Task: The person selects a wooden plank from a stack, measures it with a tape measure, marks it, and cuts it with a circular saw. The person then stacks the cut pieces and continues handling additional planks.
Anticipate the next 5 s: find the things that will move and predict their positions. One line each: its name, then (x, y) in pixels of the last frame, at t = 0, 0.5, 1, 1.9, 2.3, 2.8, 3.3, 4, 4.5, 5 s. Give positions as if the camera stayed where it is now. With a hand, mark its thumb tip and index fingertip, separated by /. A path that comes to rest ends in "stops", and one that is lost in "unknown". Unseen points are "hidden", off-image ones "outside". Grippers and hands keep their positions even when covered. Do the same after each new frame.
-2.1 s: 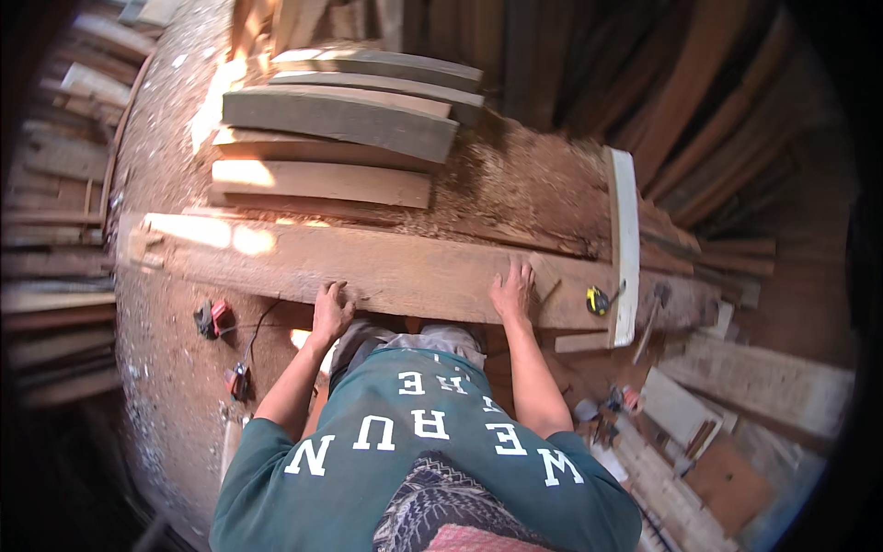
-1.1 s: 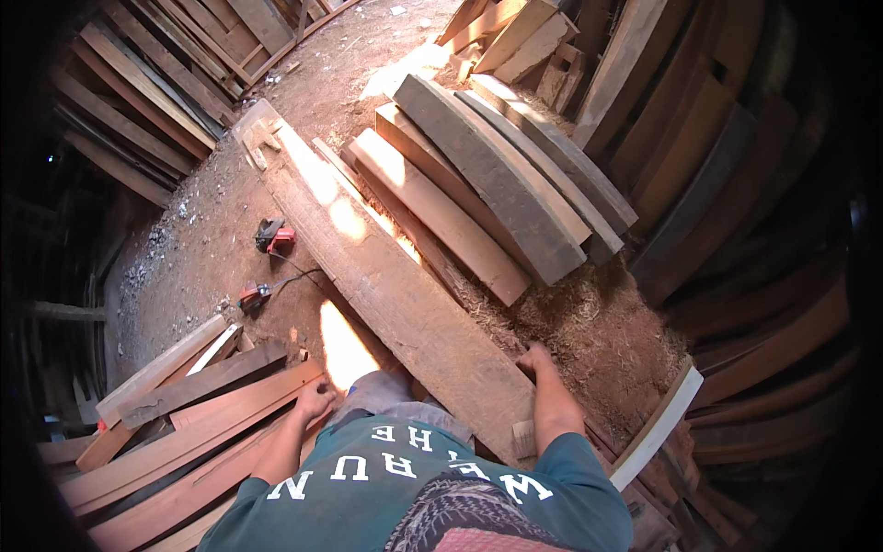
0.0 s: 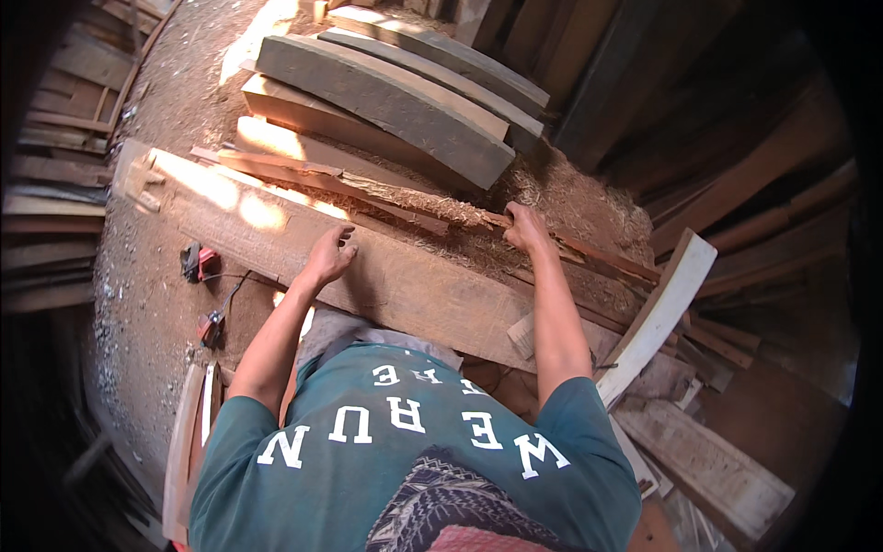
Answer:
long rough reddish wood strip: (441, 207) (436, 211) (467, 227) (378, 179) (377, 147) (424, 110) outside outside outside outside
left hand: (355, 246)/(351, 227) (358, 204)/(367, 175) (352, 194)/(358, 185) (267, 150)/(276, 139) (240, 134)/(246, 118) (284, 92)/(294, 78) outside (223, 315)/(219, 314) (234, 288)/(231, 287) (238, 272)/(237, 271)
right hand: (515, 228)/(513, 216) (510, 233)/(506, 220) (534, 246)/(548, 226) (589, 353)/(591, 359) (588, 290)/(599, 286) (441, 121)/(481, 60) outside outside outside (462, 122)/(463, 121)

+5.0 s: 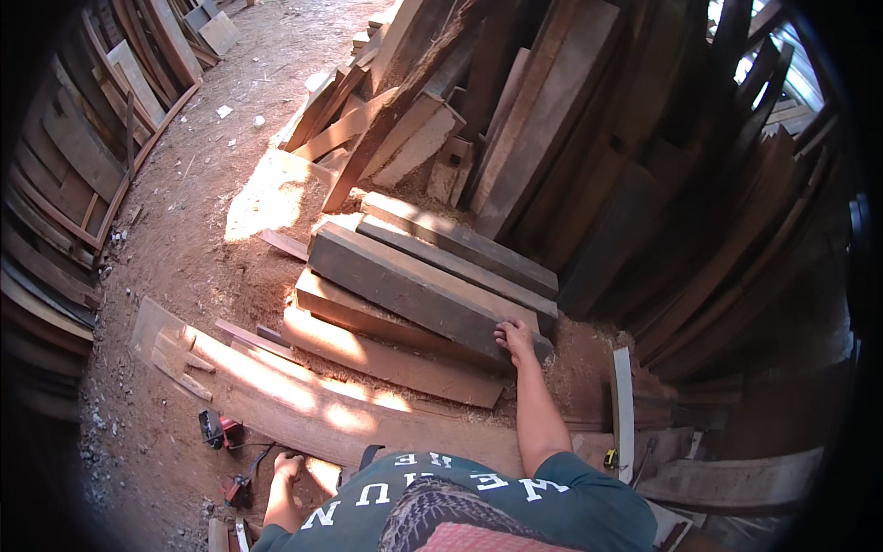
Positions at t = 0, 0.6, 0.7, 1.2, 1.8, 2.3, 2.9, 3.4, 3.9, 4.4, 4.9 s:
hatchet with wooden handle: (641, 465) (641, 465) (641, 465) (641, 465) (641, 465) (641, 465) (640, 465) (648, 461) (660, 463) stops
left hand: (301, 458)/(294, 454) (363, 468)/(349, 457) (374, 464)/(360, 446) unknown
right hand: (504, 322)/(502, 319) (504, 437)/(503, 431) (493, 452)/(493, 446) (489, 542)/(488, 540) outside (544, 543)/(545, 541) (616, 484)/(625, 478) (628, 478)/(630, 475) (668, 458)/(671, 455) (678, 438)/(681, 434) (677, 438)/(679, 436)

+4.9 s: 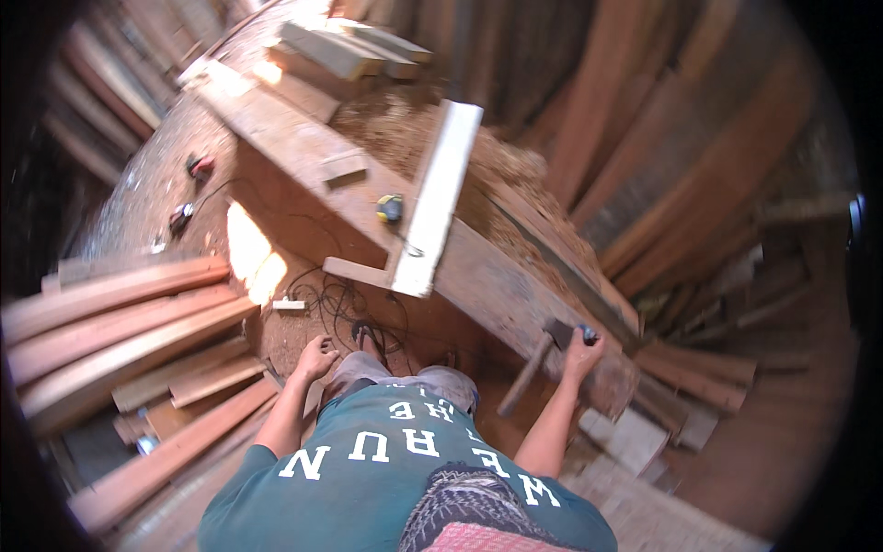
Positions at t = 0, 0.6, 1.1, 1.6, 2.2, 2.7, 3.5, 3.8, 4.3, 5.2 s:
small dark metal part: (589, 335) (248, 337) (244, 380) (189, 402) (134, 430) (205, 462) (254, 531) outside hidden hidden
left hand: (338, 353)/(329, 339) (281, 337)/(268, 319) (272, 360)/(265, 356) (214, 387)/(211, 389) (151, 414)/(152, 417) (226, 446)/(231, 450) (275, 518)/(284, 523) (255, 543)/(258, 546) (254, 537)/(253, 537) (246, 536)/(249, 537)
right hand: (581, 330)/(589, 333) (285, 330)/(274, 312) (281, 360)/(255, 343) (240, 352)/(237, 347) (204, 321)/(205, 315) (204, 304)/(204, 302) (226, 323)/(228, 322) (249, 322)/(250, 319) (264, 381)/(266, 371) (260, 387)/(258, 377)

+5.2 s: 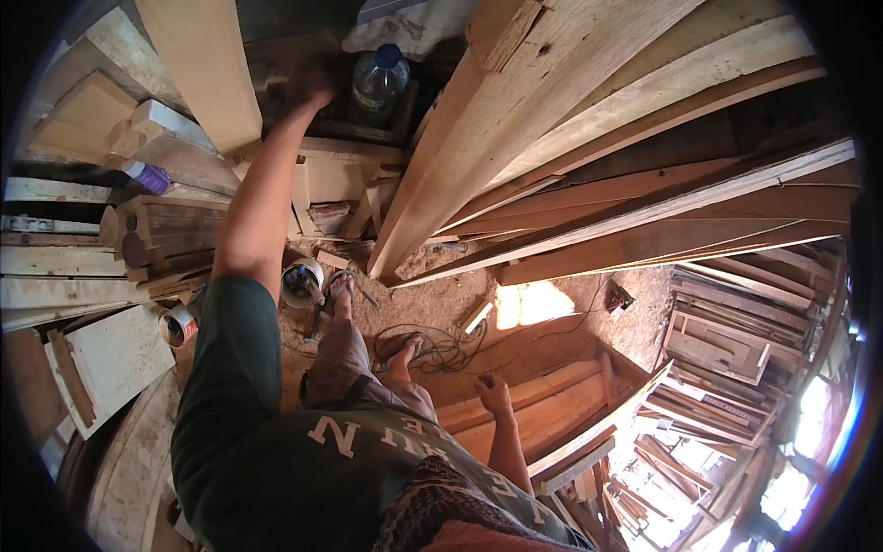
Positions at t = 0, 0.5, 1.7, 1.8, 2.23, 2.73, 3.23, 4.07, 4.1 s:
small dark metal part: hidden (326, 219) (362, 182) (374, 176) hidden hidden hidden (378, 179) (372, 192)
left hand: (344, 67)/(337, 61) (332, 229)/(316, 216) (353, 198)/(358, 172) (349, 169)/(347, 137) (357, 104)/(323, 53) (316, 326)/(310, 307) (306, 356)/(297, 347) (311, 374)/(305, 366) (312, 375)/(306, 368)
right hand: (477, 382)/(481, 376) (370, 192)/(397, 145) (367, 196)/(376, 175) (370, 187)/(380, 171) (386, 107)/(401, 104) (395, 97)/(404, 89) (399, 89)/(414, 82) (368, 183)/(388, 175) (365, 197)/(384, 188)

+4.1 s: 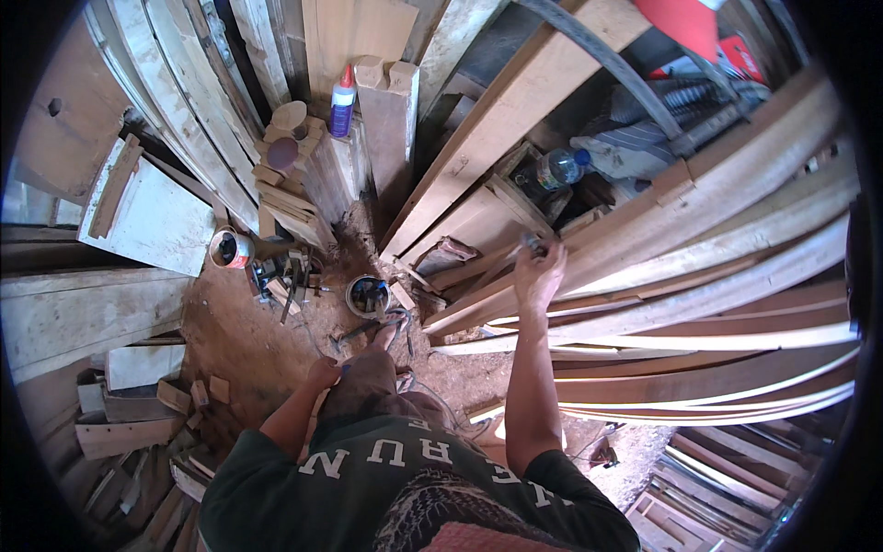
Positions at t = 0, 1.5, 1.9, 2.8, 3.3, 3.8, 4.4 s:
small dark metal part: (533, 243) (495, 107) hidden outside hidden hidden hidden
left hand: (340, 370)/(336, 362) (274, 344)/(277, 342) (261, 330)/(262, 326) (261, 319)/(261, 318) (258, 318)/(255, 318) (301, 326)/(300, 339) (392, 367)/(380, 354)
right hand: (527, 243)/(540, 245) (509, 106)/(526, 102) unknown

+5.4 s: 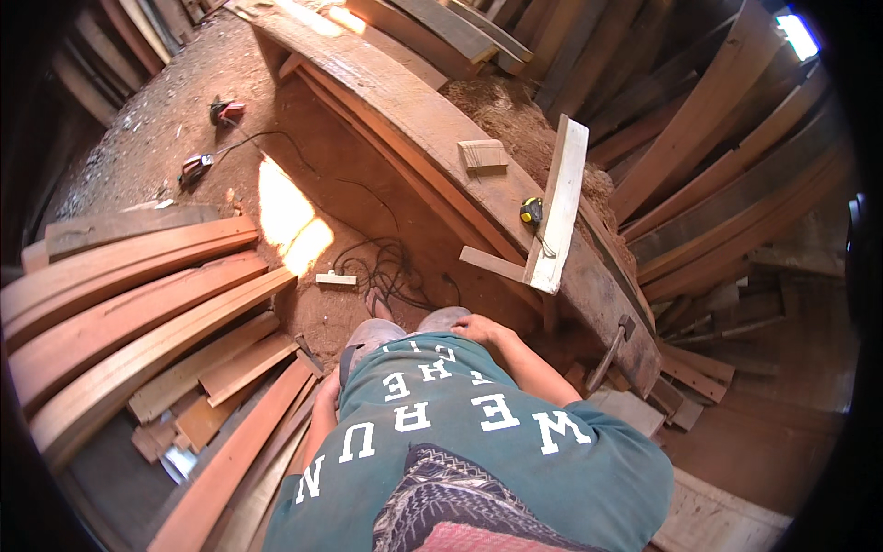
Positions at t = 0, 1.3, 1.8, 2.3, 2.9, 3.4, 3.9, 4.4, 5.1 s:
white L-shaped wooden frame piece: (559, 204) (619, 260) stops
black power cord: (386, 272) (386, 272) (386, 272) (386, 272) (386, 272) (386, 272) (410, 275) (390, 264) (437, 305)
left hand: (349, 363)/(355, 364) (388, 288)/(376, 282) (342, 308)/(341, 310) (303, 309)/(305, 311) (384, 285)/(378, 277) (365, 329)/(352, 315) (349, 332)/(338, 323) (363, 338)/(350, 335) (454, 353)/(454, 344)
right hand: (452, 330)/(453, 325) (580, 341)/(565, 344) (484, 336)/(489, 330) (461, 378)/(454, 384) (449, 395)/(448, 397) (437, 302)/(440, 301) (422, 223)/(423, 223) (394, 272)/(395, 268) (521, 432)/(519, 432)

